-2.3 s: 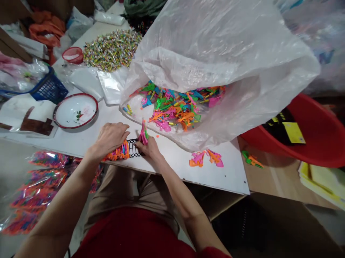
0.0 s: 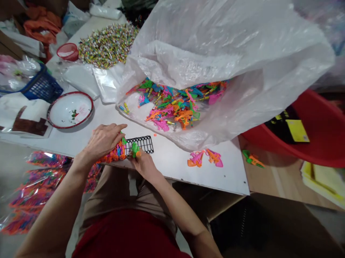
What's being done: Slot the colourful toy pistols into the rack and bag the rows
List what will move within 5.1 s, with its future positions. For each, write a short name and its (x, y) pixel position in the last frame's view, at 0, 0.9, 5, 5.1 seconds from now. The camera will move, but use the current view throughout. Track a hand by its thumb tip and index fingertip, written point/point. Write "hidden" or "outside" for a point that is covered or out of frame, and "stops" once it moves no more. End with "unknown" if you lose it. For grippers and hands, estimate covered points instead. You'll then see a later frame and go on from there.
green toy pistol: (135, 149) (127, 146) hidden hidden
left hand: (126, 133)/(128, 125) (125, 132)/(128, 124) (101, 116)/(103, 111) (97, 120)/(99, 114)
right hand: (133, 156)/(131, 157) (151, 107)/(149, 107) unknown

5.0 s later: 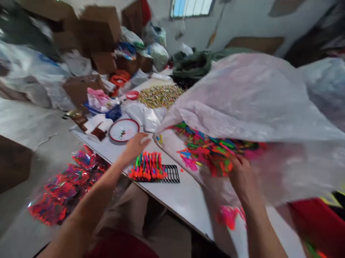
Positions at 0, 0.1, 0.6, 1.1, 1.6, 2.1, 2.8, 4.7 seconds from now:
green and blue toy pistol: hidden (141, 153) (146, 147) (147, 145) (143, 150) (145, 148) (141, 157) (140, 162)
orange toy pistol: hidden hidden (178, 159) (166, 153) stops
left hand: (150, 142)/(150, 138) (146, 143)/(145, 140) (139, 147)/(138, 146) (142, 154)/(143, 153) (138, 157)/(141, 157) (138, 165)/(140, 160) (138, 167)/(140, 165) (137, 169)/(141, 168)

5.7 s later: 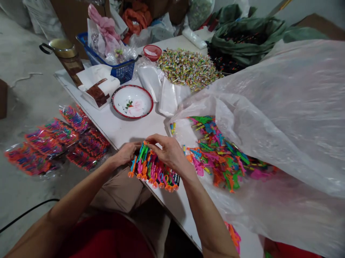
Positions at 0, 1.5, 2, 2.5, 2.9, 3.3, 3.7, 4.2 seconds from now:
black plastic rack: (156, 171) hidden (156, 168) (153, 167) stops
right hand: (148, 144)/(145, 142) (147, 145)/(145, 145) (158, 140)/(153, 136) (182, 167)/(179, 161) (150, 150)/(147, 142) (146, 151)/(143, 146) (149, 149)/(148, 140) (185, 178)/(182, 172)

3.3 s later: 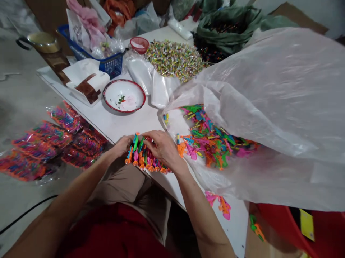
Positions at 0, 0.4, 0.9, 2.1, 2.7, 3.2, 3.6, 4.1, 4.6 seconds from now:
black plastic rack: (149, 158) (148, 157) (151, 158) (158, 160) (168, 165) (166, 164) (164, 165) (163, 162) (163, 156)
orange toy pistol: (181, 148) (181, 148) (181, 148) (173, 153) (165, 149) (162, 151) (160, 151) (162, 149) (161, 146)
left hand: (136, 147)/(135, 148) (136, 147)/(138, 146) (156, 127)/(156, 117) (184, 149)/(180, 139) (181, 151)/(179, 139) (174, 150)/(176, 144) (176, 153)/(174, 141) (172, 147)/(172, 137) (170, 142)/(170, 134)
right hand: (143, 140)/(139, 136) (146, 138)/(144, 130) (181, 162)/(178, 157) (169, 159)/(168, 151) (163, 152)/(161, 150) (161, 153)/(158, 150) (160, 155)/(158, 149) (199, 135)/(194, 135) (204, 142)/(201, 138)

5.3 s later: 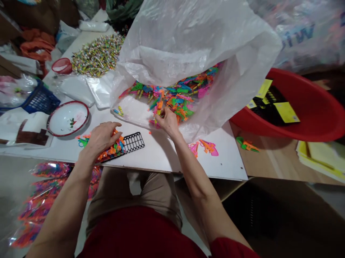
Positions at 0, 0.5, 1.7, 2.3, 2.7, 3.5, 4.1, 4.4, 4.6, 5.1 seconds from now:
orange and pink toy pistol: (159, 109) (144, 125) stops
blue and orange toy pistol: hidden hidden (156, 104) (131, 125) (130, 126) (134, 144) (122, 143) (121, 141) (120, 142) (118, 143)
left hand: (121, 131)/(120, 124) (121, 131)/(120, 125) (121, 131)/(120, 124) (127, 120)/(125, 108) (139, 131)/(137, 114) (118, 131)/(122, 125) stops
right hand: (157, 113)/(158, 113) (142, 131)/(145, 132) (155, 120)/(150, 121) (144, 146)/(134, 149) (141, 150)/(135, 152) (128, 152)/(129, 150) (131, 152)/(127, 151) (129, 150)/(126, 139) (126, 152)/(121, 142) (126, 153)/(123, 143)

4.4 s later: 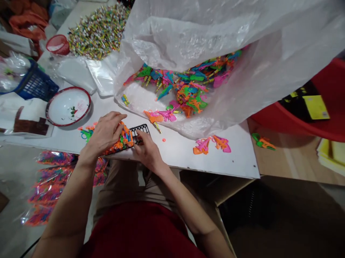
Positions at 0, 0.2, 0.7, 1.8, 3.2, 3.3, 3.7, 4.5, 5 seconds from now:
orange and pink toy pistol: (154, 117) (154, 117) (154, 117) (135, 137) (131, 143) (130, 142) (129, 139) hidden hidden
pink toy pistol: (168, 115) (168, 115) (168, 115) (168, 115) (145, 124) (137, 127) (148, 141) (130, 139) (131, 140)
left hand: (123, 124)/(128, 117) (124, 124)/(128, 117) (124, 126)/(129, 118) (138, 125)/(132, 112) (132, 129)/(132, 120) (131, 129)/(131, 120) (129, 128)/(128, 118) (131, 126)/(129, 116) (131, 125)/(130, 116)
right hand: (135, 145)/(132, 133) (133, 147)/(127, 136) (133, 148)/(129, 138) (136, 135)/(132, 133) (138, 138)/(138, 137) (133, 138)/(134, 136) (139, 147)/(139, 145) (137, 150)/(133, 146) (132, 148)/(129, 137)

